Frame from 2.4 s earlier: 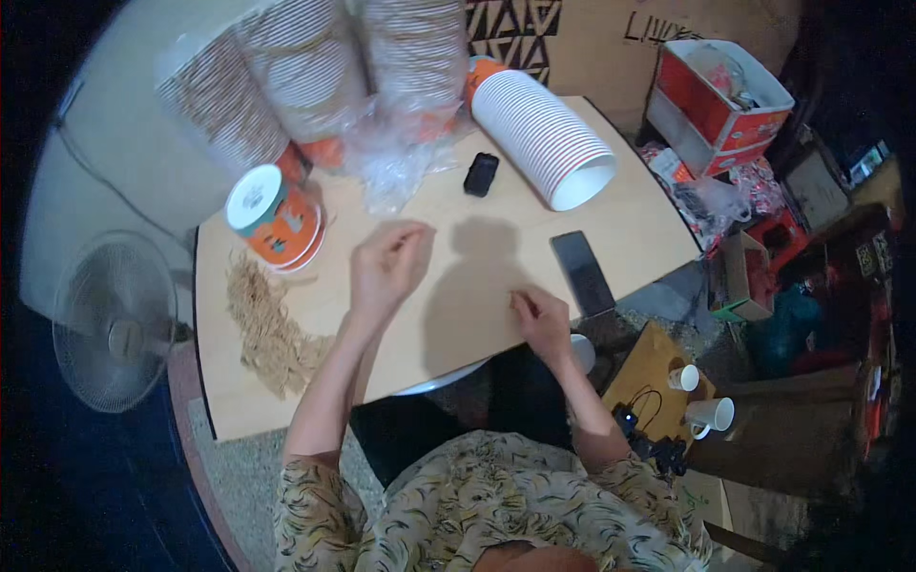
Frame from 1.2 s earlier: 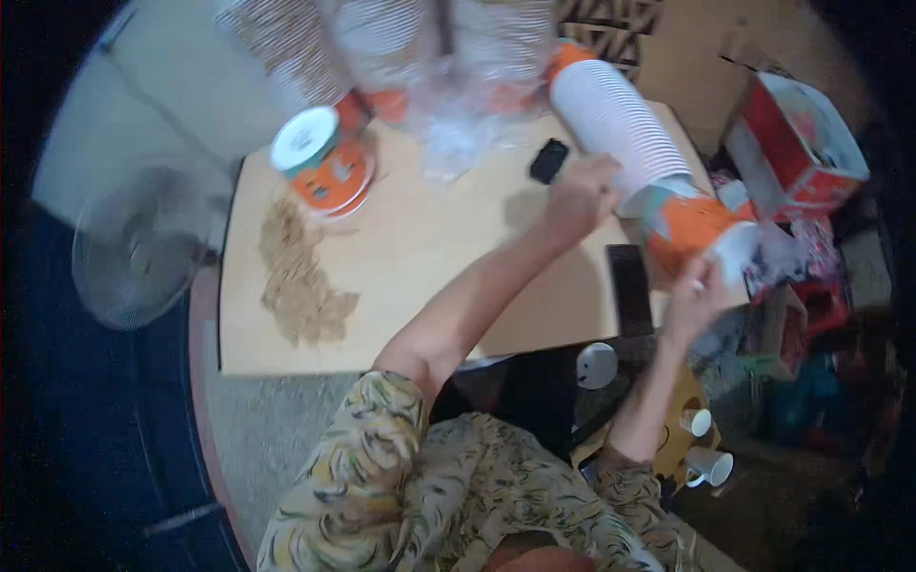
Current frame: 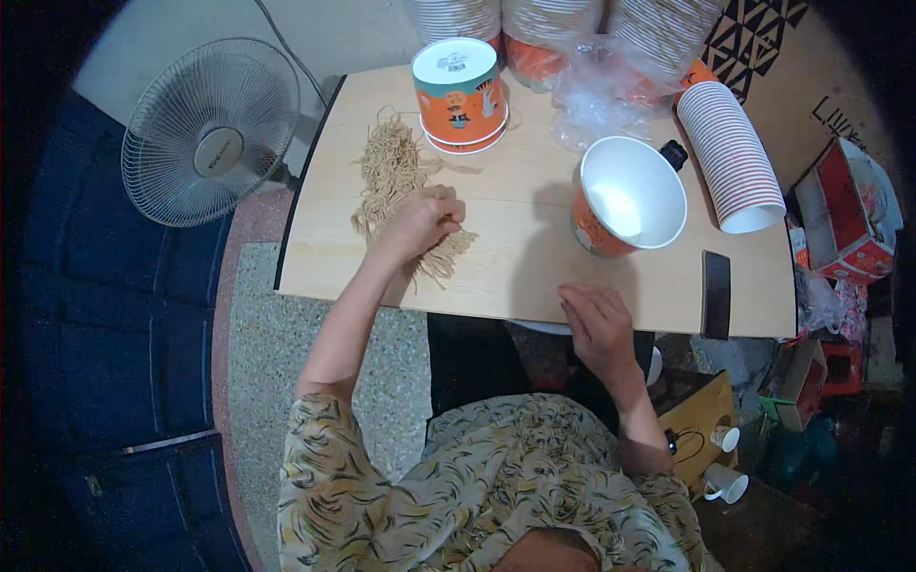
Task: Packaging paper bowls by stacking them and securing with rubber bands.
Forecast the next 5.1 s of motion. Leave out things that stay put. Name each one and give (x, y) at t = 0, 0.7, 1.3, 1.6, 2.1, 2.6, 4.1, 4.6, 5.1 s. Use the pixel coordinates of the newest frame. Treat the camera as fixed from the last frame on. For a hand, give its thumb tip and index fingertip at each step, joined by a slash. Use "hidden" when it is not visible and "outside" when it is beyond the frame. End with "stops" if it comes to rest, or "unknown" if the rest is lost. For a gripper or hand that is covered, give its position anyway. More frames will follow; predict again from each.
thin tan string: hidden hidden hidden hidden (563, 287) (709, 362) (617, 355) (615, 351) (666, 242)
left hand: (455, 222)/(451, 217) (475, 243)/(472, 233) (455, 231)/(461, 232) (453, 245)/(460, 235) (422, 233)/(424, 231) (573, 311)/(582, 299) (609, 363)/(611, 356) (607, 350)/(608, 347) (652, 219)/(653, 214)
right hand: (571, 308)/(568, 292) (480, 248)/(474, 239) (461, 249)/(451, 242) (475, 238)/(461, 241) (616, 311)/(609, 304) (720, 359)/(713, 344) (617, 356)/(620, 348) (621, 356)/(623, 355) (670, 255)/(667, 254)

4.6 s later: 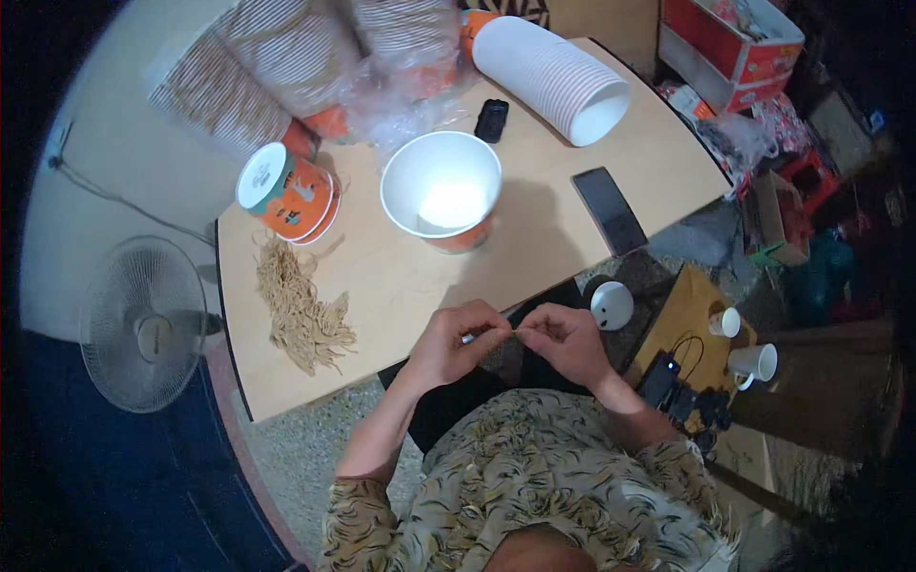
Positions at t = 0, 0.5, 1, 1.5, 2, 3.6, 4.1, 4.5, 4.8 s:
orange paper bowl with white interior: (442, 192) (442, 192) (442, 179) (438, 180) (442, 185) (396, 210) stops
thin tan string: (514, 332) (506, 204) (498, 203) (495, 202) (491, 199) (486, 195) (480, 199) stops
left hand: (504, 335)/(505, 332) (470, 196)/(475, 189) (482, 201)/(489, 196) (479, 201)/(472, 208) (514, 223)/(517, 168) (466, 198)/(473, 197) (460, 206)/(463, 210) (459, 202)/(462, 206) (457, 212)/(462, 216)
right hand: (522, 333)/(526, 330) (517, 212)/(516, 212) (505, 209)/(501, 209) (499, 209)/(494, 205) (498, 206)/(497, 196) (503, 182)/(496, 183) (507, 179)/(496, 183) (497, 197)/(490, 197) (498, 192)/(493, 193)

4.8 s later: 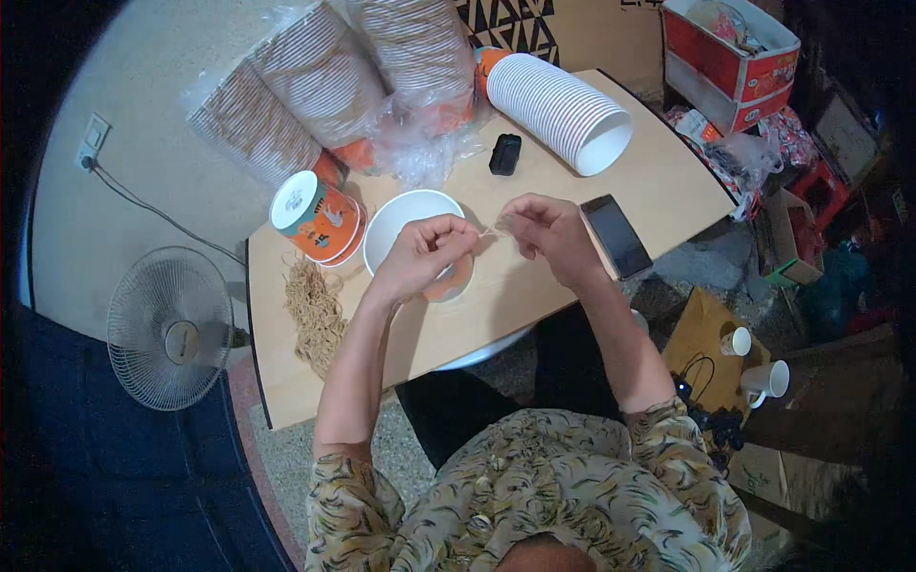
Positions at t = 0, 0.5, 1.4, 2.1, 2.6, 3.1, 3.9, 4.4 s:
thin tan string: (490, 230) (488, 233) (479, 233) (488, 244) (469, 240) (481, 243) (478, 250) (473, 250)
right hand: (507, 220)/(502, 221) (491, 226)/(490, 232) (492, 244)/(489, 231) (483, 243)/(488, 244) (480, 245)/(477, 246) (501, 222)/(501, 224) (482, 248)/(475, 242) (479, 245)/(475, 248)

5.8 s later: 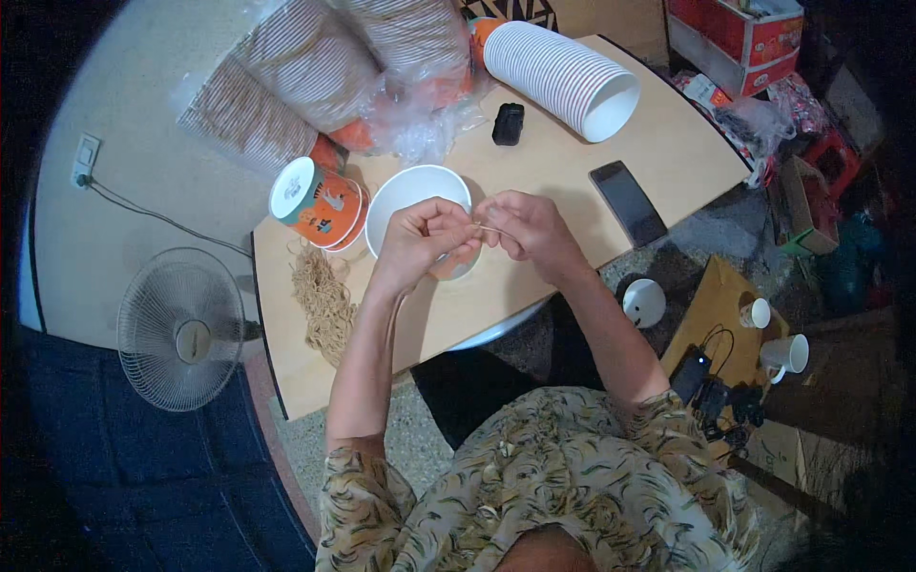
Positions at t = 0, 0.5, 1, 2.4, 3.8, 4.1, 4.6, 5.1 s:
orange paper bowl with white interior: (421, 213) (421, 213) (421, 213) (421, 213) (402, 222) (390, 227) (379, 232) (379, 232)
thin tan string: (482, 226) (482, 222) (484, 219) (502, 221) (529, 205) (474, 203) (474, 211) (466, 238)
left hand: (469, 228)/(468, 221) (470, 229)/(471, 222) (463, 236)/(472, 199) (478, 234)/(480, 224) (435, 250)/(420, 209) (418, 263)/(409, 239) (509, 287)/(512, 265) (488, 316)/(490, 312)
right hand: (487, 214)/(480, 216) (486, 219)/(479, 226) (497, 204)/(493, 214) (520, 217)/(522, 217) (633, 198)/(625, 177) (587, 225)/(567, 198) (527, 290)/(492, 244) (523, 281)/(519, 244)

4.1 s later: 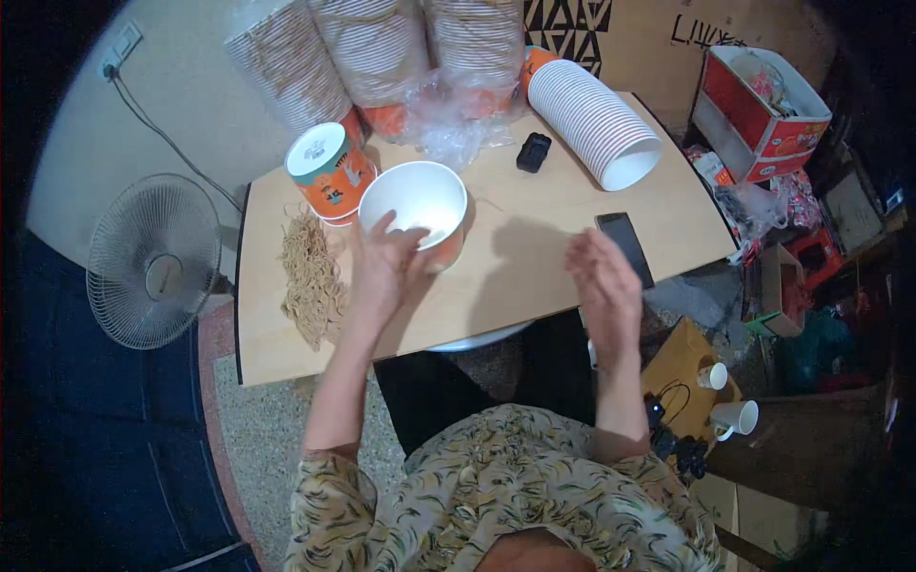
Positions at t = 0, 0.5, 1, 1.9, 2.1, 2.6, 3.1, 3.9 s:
thin tan string: (504, 213) (502, 221) (481, 244) (506, 256) (511, 264) (509, 261) (516, 264) (503, 214)
left hand: (428, 255)/(426, 230) (515, 299)/(520, 279) (485, 321)/(487, 318) (326, 335)/(292, 239) (343, 348)/(289, 225) (306, 283)/(226, 190) (363, 239)/(356, 183) (402, 258)/(408, 246)
right hand: (601, 259)/(586, 233) (535, 304)/(513, 255) (529, 296)/(533, 261) (515, 313)/(515, 310) (519, 312)/(520, 310) (518, 316)/(519, 312) (531, 295)/(532, 293) (513, 228)/(519, 220)

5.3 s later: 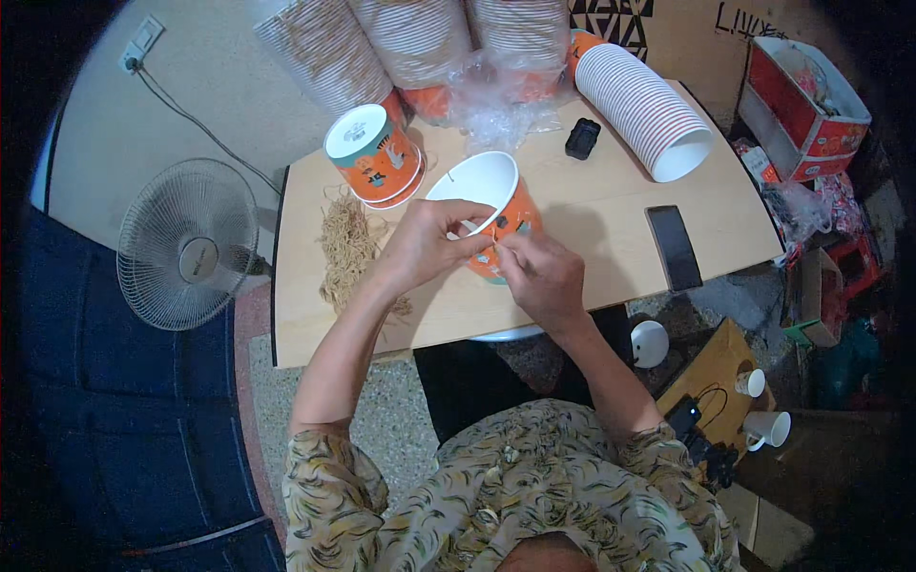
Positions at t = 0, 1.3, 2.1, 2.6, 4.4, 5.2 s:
orange paper bowl with white interior: (484, 209) (502, 223) (507, 225) (503, 242) stops
thin tan string: (495, 240) (529, 264) (569, 242) (535, 248) (504, 243) (494, 246)
left hand: (487, 242)/(491, 215) (523, 267)/(516, 265) (519, 267)/(528, 258) (507, 229)/(509, 233) (486, 257)/(501, 255) (486, 258)/(486, 243)
right hand: (504, 249)/(506, 242) (534, 258)/(539, 272) (589, 228)/(590, 220) (542, 211)/(539, 200) (520, 234)/(523, 236) (496, 239)/(495, 244)

